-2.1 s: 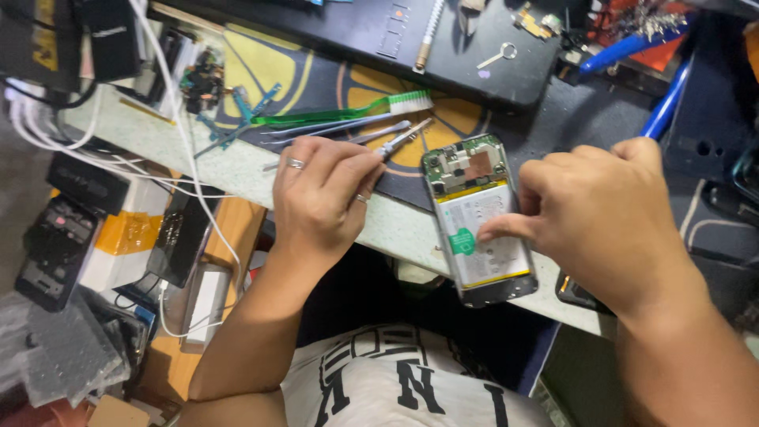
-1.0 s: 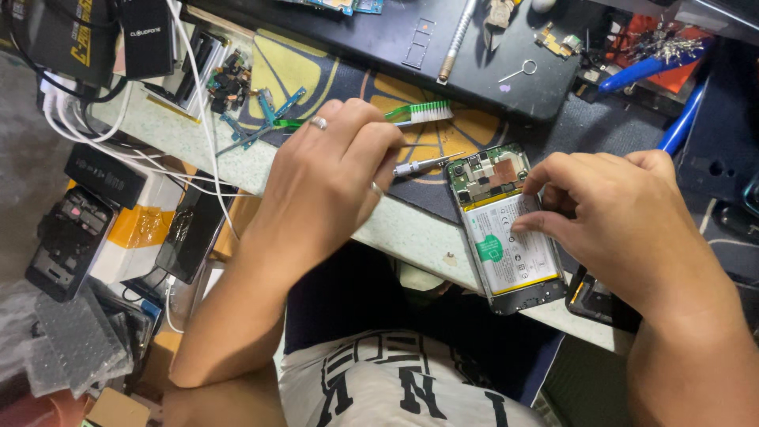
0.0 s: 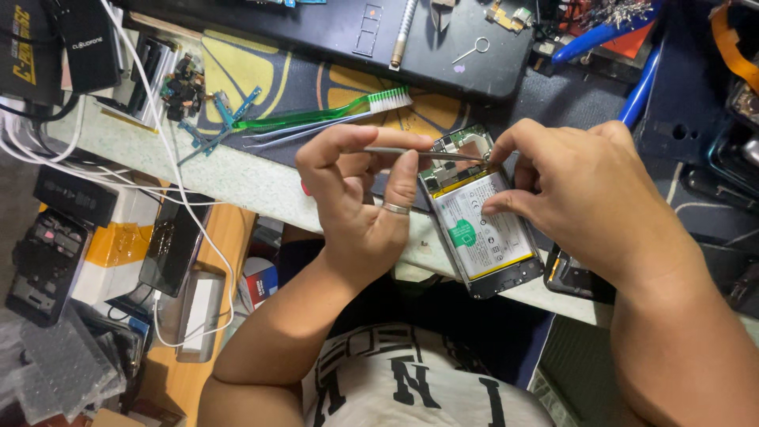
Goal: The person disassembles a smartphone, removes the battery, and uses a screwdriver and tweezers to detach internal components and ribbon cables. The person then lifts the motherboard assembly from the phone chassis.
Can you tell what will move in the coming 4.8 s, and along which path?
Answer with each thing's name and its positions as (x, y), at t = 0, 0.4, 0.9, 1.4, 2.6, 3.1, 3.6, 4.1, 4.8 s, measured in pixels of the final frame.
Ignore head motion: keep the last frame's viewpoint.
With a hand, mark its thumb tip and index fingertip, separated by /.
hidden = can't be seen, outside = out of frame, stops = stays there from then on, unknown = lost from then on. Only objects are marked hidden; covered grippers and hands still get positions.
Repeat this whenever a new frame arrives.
thin metal pry tool: (421, 154) (412, 118) (407, 128) (409, 140) (439, 174) (441, 156) (438, 161) (419, 178) (424, 177)
left hand: (413, 158)/(367, 134) (415, 119)/(371, 75) (411, 125)/(360, 74) (422, 142)/(363, 89) (398, 194)/(408, 185) (392, 149)/(399, 154) (375, 181)/(396, 164) (379, 193)/(393, 170) (385, 195)/(399, 169)

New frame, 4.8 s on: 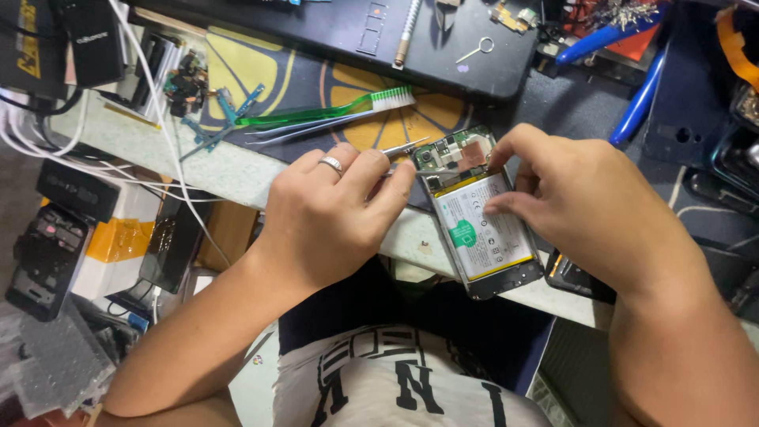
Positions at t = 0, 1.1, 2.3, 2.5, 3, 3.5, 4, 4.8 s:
thin metal pry tool: (429, 173) (447, 166) (444, 160) (449, 103) (395, 164) (400, 175) (418, 173) (397, 153)
left hand: (390, 191)/(404, 165) (415, 166)/(412, 164) (398, 162)/(414, 152) (381, 163)/(420, 116) (415, 174)/(389, 152) (418, 181)/(379, 163) (434, 178)/(402, 160) (424, 156)/(376, 135)
right hand: (491, 203)/(500, 161) (486, 205)/(503, 167) (493, 207)/(484, 165) stops

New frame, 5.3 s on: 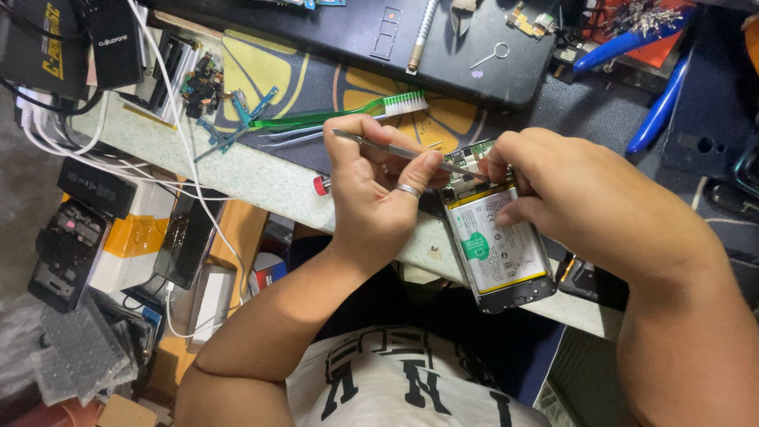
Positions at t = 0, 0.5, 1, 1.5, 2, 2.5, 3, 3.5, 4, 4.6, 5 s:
thin metal pry tool: (408, 154) (402, 168) (392, 192) (391, 210) (397, 205) (415, 189) (445, 191) (421, 187) (429, 195) (449, 193) (438, 187)
left hand: (435, 157)/(386, 135) (428, 170)/(376, 157) (428, 197)/(380, 178) (400, 218)/(368, 198) (350, 212)/(346, 210) (362, 205)/(398, 178) (403, 216)/(407, 190) (380, 214)/(401, 182) (399, 226)/(411, 196) (411, 227)/(408, 225) (394, 203)/(414, 192)
right hand: (496, 217)/(488, 168) (504, 221)/(491, 169) (504, 220)/(504, 185) (508, 219)/(502, 182) (504, 218)/(502, 178) (504, 214)/(500, 169) (503, 217)/(484, 180) (507, 215)/(488, 179) (505, 216)/(485, 178) (500, 220)/(475, 188) (498, 222)/(475, 188)

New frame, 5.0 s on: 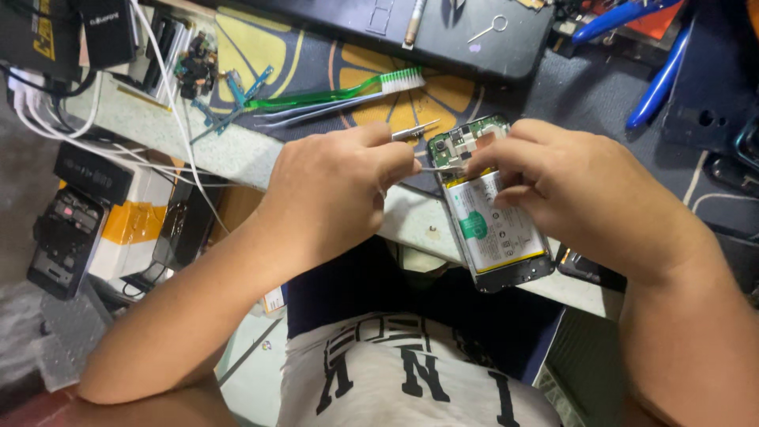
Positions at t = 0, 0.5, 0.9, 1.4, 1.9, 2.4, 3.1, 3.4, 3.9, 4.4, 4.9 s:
opened smartphone chassis with battery: (490, 206) (492, 209) (493, 208) (490, 208) (485, 206) (478, 207) stops
thin metal pry tool: (434, 170) (432, 178) (438, 189) (416, 203) (340, 207) (371, 225) (371, 226) (373, 228) (378, 227) (354, 216) (377, 229)
left hand: (388, 187)/(408, 176) (388, 202)/(400, 194) (410, 214)/(413, 198) (382, 230)/(407, 200) (372, 203)/(341, 189) (403, 218)/(397, 205) (405, 209)/(396, 196) (410, 207)/(399, 197) (414, 203)/(403, 193) (402, 204)/(377, 191) (427, 220)/(401, 204)
right hand: (496, 206)/(473, 170) (500, 207)/(478, 166) (501, 203)/(480, 173) (502, 207)/(468, 159) (507, 209)/(466, 183) (521, 221)/(470, 176) (503, 233)/(473, 173) (499, 235)/(473, 173) (497, 248)/(473, 177) (507, 244)/(475, 176) (506, 242)/(474, 177)

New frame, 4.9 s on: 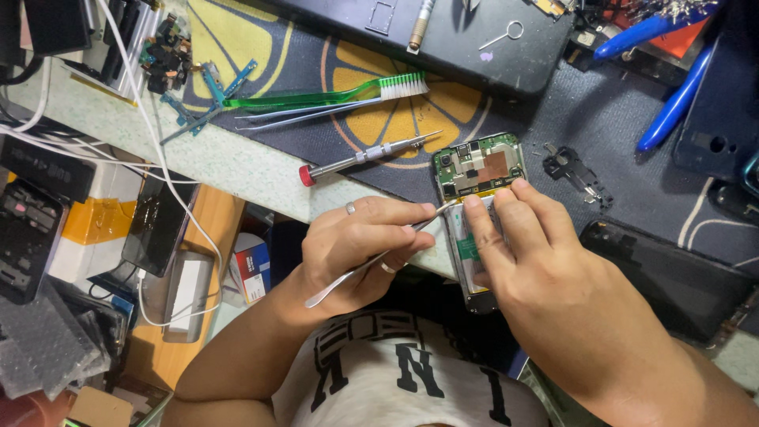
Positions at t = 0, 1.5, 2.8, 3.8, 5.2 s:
opened smartphone chassis with battery: (482, 222) (485, 226) (482, 235) (484, 230) (509, 213)
thin metal pry tool: (379, 255) (417, 286) (419, 288) (421, 289) (446, 286)
left hand: (431, 244)/(407, 230) (438, 257)/(412, 282) (446, 255)/(418, 279) (449, 256)/(419, 277) (473, 256)/(450, 267)
right hand: (510, 265)/(480, 197) (481, 261)/(474, 204) (487, 213)/(442, 170) (489, 207)/(459, 166) (500, 187)/(523, 140)

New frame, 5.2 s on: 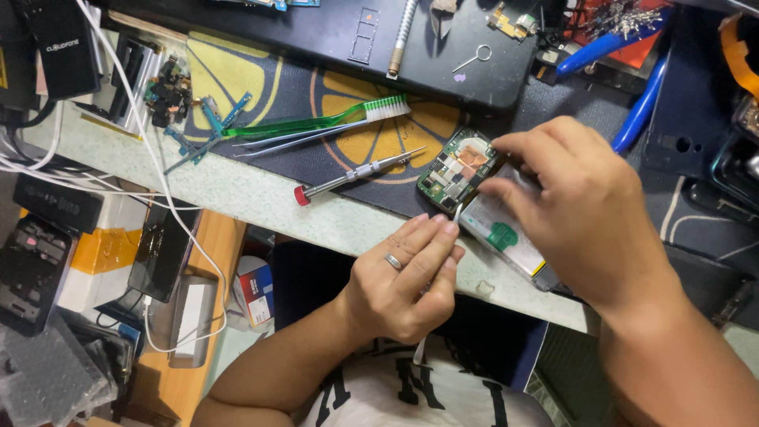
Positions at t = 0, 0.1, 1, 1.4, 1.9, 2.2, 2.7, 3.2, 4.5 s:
opened smartphone chassis with battery: (496, 213) (493, 213) (486, 207) (485, 210) (477, 227) stops
green phone motherboard: (460, 170) (458, 171) (450, 172) (446, 179) (447, 185) (437, 194) stops
silver screwdriver with red cap: (359, 173) (359, 173) (359, 173) (359, 173) (359, 173) (296, 163) (282, 161) (288, 160) (288, 160)
thin metal pry tool: (439, 282) (438, 282) (367, 242) (365, 222) (355, 211) (372, 215) (377, 206) (391, 235) (375, 195)
left hand: (462, 254)/(442, 265) (460, 260)/(442, 266) (396, 217)/(381, 213) (392, 200)/(372, 194) (389, 185)/(363, 174) (382, 177)/(383, 146) (384, 155)/(383, 134) (376, 164)/(373, 154) (374, 163)/(376, 156)
right hand: (483, 188)/(501, 144) (469, 211)/(500, 149) (447, 225)/(498, 149) (449, 231)/(496, 154) (450, 235)/(492, 156) stops

